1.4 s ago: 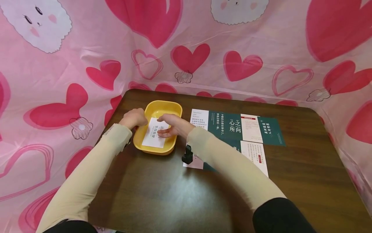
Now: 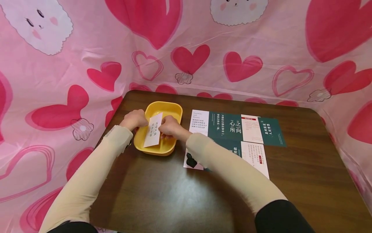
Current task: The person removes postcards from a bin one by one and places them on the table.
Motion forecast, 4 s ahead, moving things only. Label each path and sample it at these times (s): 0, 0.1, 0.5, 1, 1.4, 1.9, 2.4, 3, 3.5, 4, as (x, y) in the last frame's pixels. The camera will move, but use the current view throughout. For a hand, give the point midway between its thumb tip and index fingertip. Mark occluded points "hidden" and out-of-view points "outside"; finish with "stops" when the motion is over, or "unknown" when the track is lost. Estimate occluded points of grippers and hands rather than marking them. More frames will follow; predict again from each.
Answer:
white postcard with green text: (153, 130) (154, 130) (157, 128) (159, 127) (166, 125) (179, 126) (199, 128) (230, 141) (245, 149) (267, 155)
right hand: (159, 130) (159, 130) (163, 128) (168, 126) (175, 124) (189, 125) (210, 128) (241, 141) (258, 149) (280, 157)

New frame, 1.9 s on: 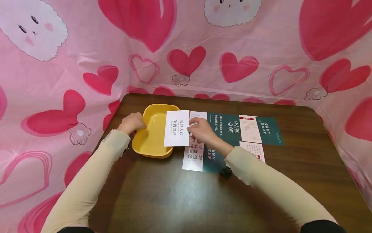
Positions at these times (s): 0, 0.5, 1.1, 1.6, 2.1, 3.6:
white postcard with green text: (177, 128) (197, 130) (228, 141) (244, 149) (266, 154) (274, 162)
right hand: (187, 127) (208, 129) (239, 141) (257, 149) (279, 156) (289, 164)

